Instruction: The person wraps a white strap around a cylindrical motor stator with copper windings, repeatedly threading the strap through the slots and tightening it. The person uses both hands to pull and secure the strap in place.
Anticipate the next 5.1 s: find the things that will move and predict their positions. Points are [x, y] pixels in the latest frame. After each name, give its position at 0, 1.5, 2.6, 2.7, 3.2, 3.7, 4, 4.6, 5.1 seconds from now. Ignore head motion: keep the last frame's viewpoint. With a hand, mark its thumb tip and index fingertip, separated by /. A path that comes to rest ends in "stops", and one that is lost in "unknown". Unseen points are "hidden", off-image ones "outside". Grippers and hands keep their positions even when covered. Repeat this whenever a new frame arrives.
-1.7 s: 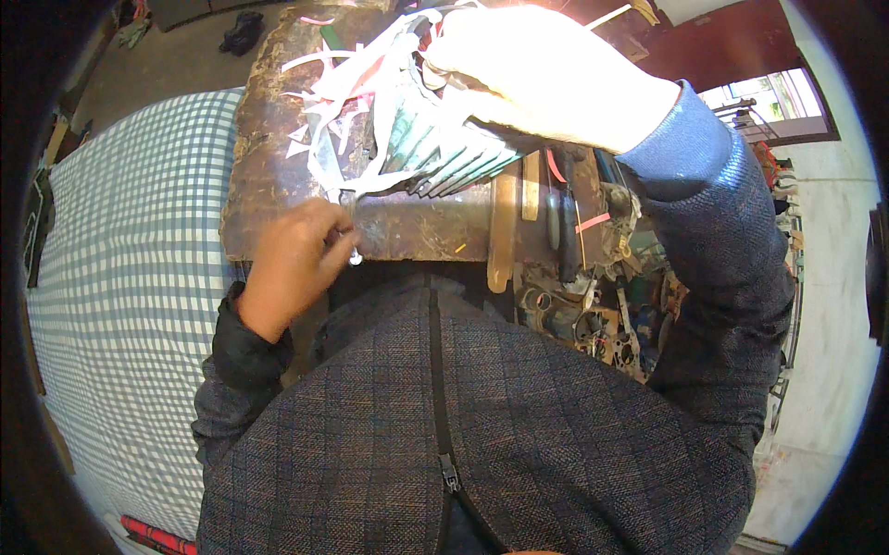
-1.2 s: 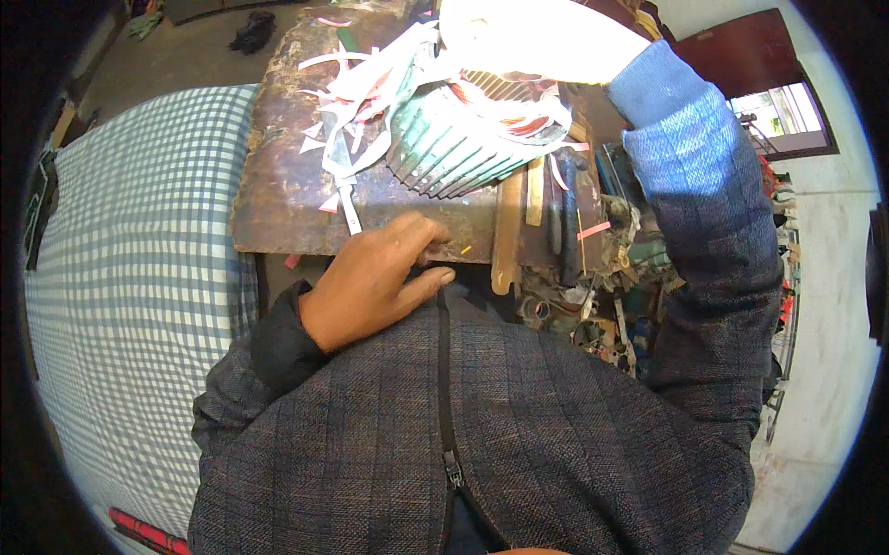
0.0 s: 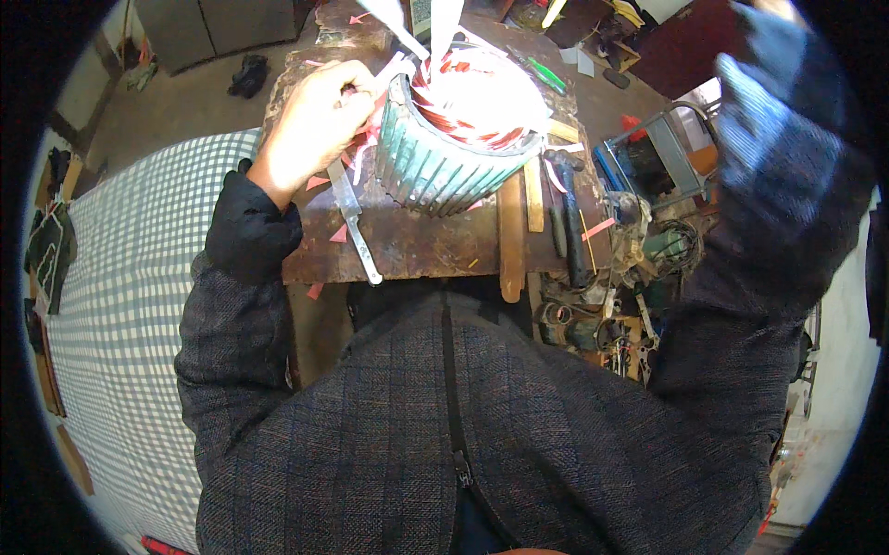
white fabric strap: [439, 28] [158, 107] [428, 67] [428, 56] [407, 37] [346, 99] [320, 104] [430, 41] [621, 239]
thin yellow threading tool: hidden outside [449, 23] [453, 10] outside [463, 34] [461, 35] [475, 14] [486, 46]
right hand: [652, 107]/[564, 38] [443, 53]/[451, 55] [456, 69]/[442, 61] [458, 55]/[445, 52] [434, 32]/[437, 53] [453, 84]/[440, 70] [452, 75]/[446, 74] [462, 68]/[450, 55] [483, 100]/[459, 78]

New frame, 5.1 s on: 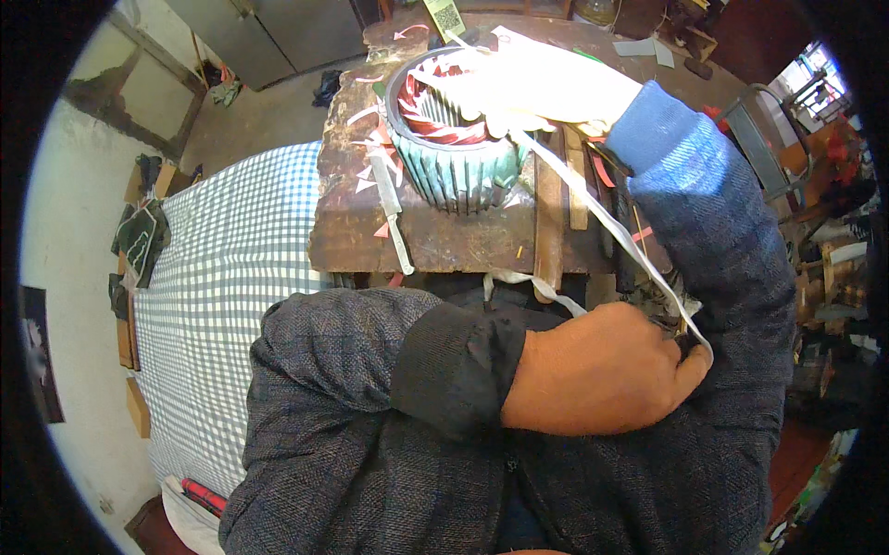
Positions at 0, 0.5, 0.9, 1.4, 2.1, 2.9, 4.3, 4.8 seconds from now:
white fabric strap: [618, 229] [586, 199] [623, 216] [644, 215] [588, 194] [551, 193] [464, 208] [466, 174]
thin yellow threading tool: [465, 46] [578, 112] [671, 197] [707, 223] [682, 240] hidden hidden hidden
left hand: [656, 380]/[685, 344] [460, 138]/[470, 117] [536, 147]/[546, 130] [580, 188]/[594, 173] [435, 65]/[448, 46] [580, 272]/[598, 251] [365, 37]/[357, 69] outside
right hand: [470, 98]/[453, 81] [568, 118]/[540, 104] [634, 218]/[643, 215] [670, 246]/[668, 238] [629, 248]/[614, 221] [519, 158]/[481, 115] [397, 52]/[407, 56] outside

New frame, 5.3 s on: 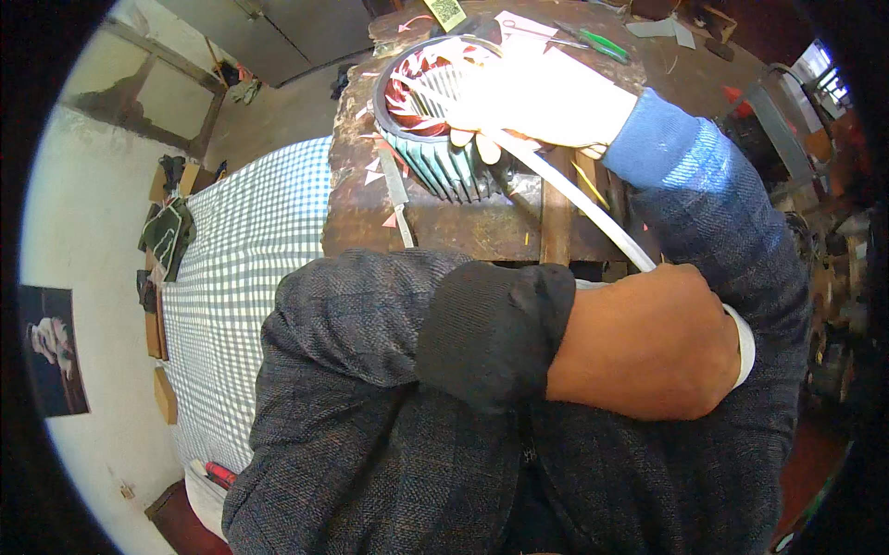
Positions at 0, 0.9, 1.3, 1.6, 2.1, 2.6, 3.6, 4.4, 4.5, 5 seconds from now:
white fabric strap: [590, 211] [612, 195] [628, 215] [652, 224] [685, 242] [665, 230] [505, 137] [337, 190] [329, 183] [310, 212]
thin yellow threading tool: [586, 180] [717, 203] [716, 243] [753, 254] [775, 282] [777, 291] [745, 312] [704, 260] [703, 247] [539, 241]
left hand: [691, 376]/[691, 356] [487, 136]/[520, 134] [495, 138]/[529, 129] [517, 148]/[539, 133] [562, 148]/[583, 141] [586, 170]/[603, 181] [162, 21]/outside [124, 155]/[117, 137] [141, 164]/[141, 144] [241, 166]/[236, 156]
right hand: [468, 120]/[445, 101] [667, 229]/[659, 251] [681, 260]/[669, 259] [703, 268]/[700, 268] [726, 289]/[730, 296] [729, 291]/[728, 290] [693, 322]/[691, 316] [652, 274]/[650, 271] [647, 261]/[646, 259] [514, 225]/[506, 202]

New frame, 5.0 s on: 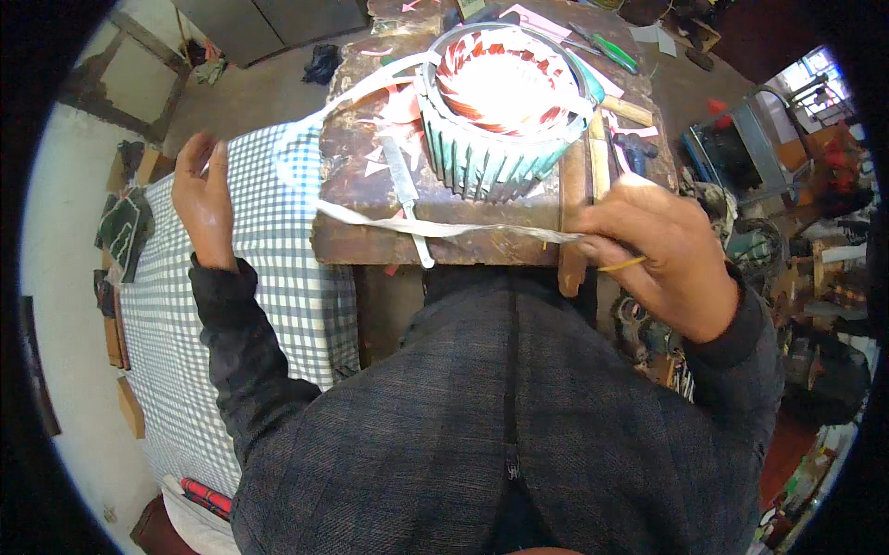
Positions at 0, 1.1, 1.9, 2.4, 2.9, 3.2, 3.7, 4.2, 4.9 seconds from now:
white fabric strap: [340, 214] [364, 153] [339, 167] [342, 161] [343, 162] [332, 165] [354, 159] [373, 153] [470, 126]
thin yellow threading tool: [622, 264] [733, 263] [739, 240] [734, 240] [718, 252] [706, 246] [595, 148] [746, 184] [719, 176]
left hand: [224, 148]/[217, 135] [475, 201]/[487, 186] [512, 180]/[527, 190] [512, 176]/[526, 189] [506, 175]/[523, 187] [506, 178]/[523, 187] [487, 194]/[503, 168] [509, 185]/[511, 168] [466, 166]/[476, 164]
right hand: [596, 245]/[589, 222] [727, 516]/[739, 484] [732, 485]/[751, 452] [726, 483]/[746, 451] [719, 484]/[738, 453] [708, 482]/[718, 453] [632, 188]/[631, 175] [607, 188]/[609, 158] [558, 142]/[523, 97]

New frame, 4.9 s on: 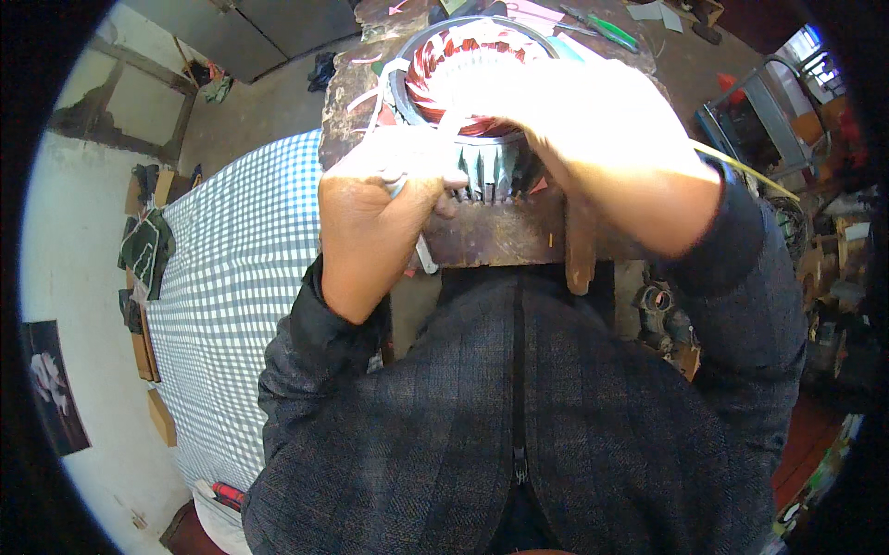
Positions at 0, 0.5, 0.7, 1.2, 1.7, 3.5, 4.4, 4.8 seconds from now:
white fabric strap: [442, 132] [468, 139] [473, 142] [456, 104] [452, 96] [455, 90] [384, 132] [384, 133]
thin yellow threading tool: [722, 158] [664, 77] [668, 84] [688, 91] [701, 95] [675, 88] [718, 99] [718, 106]
left hand: [441, 174]/[453, 170] [476, 224]/[470, 208] [484, 231]/[479, 209] [486, 165]/[488, 134] [484, 155]/[484, 137] [489, 170]/[495, 153] [496, 153]/[494, 130] [498, 158]/[494, 135]
right hand: [537, 137]/[488, 94] [484, 86]/[453, 70] [480, 87]/[447, 87] [488, 86]/[462, 53] [475, 76]/[460, 43] [480, 61]/[482, 46] [470, 93]/[443, 72] [463, 84]/[452, 56]

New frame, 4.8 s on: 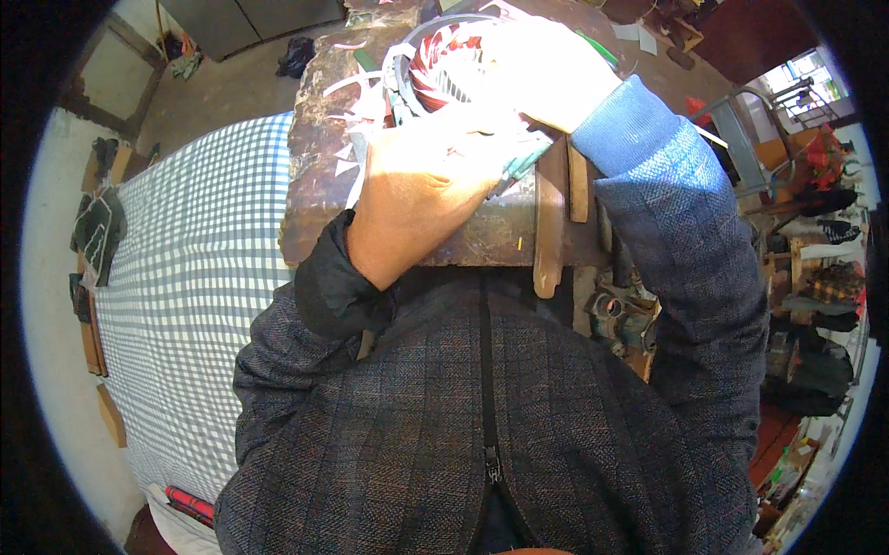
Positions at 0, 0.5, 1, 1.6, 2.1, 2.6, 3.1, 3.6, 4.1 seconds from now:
white fabric strap: [382, 118] [375, 130] [365, 145] [380, 220] [378, 221] [387, 187] [479, 127] [499, 111] [490, 120]
thin yellow threading tool: [706, 135] [693, 126] [704, 130] [708, 134] [497, 30] [428, 24] outside outside outside
left hand: [497, 158]/[495, 134] [492, 156]/[498, 127] [497, 175]/[494, 135] [360, 104]/[353, 79] [363, 105]/[379, 107] [354, 110]/[363, 101] [532, 251]/[543, 203] [586, 230]/[603, 183] [565, 253]/[587, 210]
right hand: [466, 80]/[456, 51] [448, 88]/[442, 59] [467, 81]/[464, 47] [477, 77]/[462, 51] [516, 35]/[515, 22] [450, 14]/[443, 9] [441, 26]/[438, 23] [442, 25]/[424, 19] [401, 53]/[382, 63]

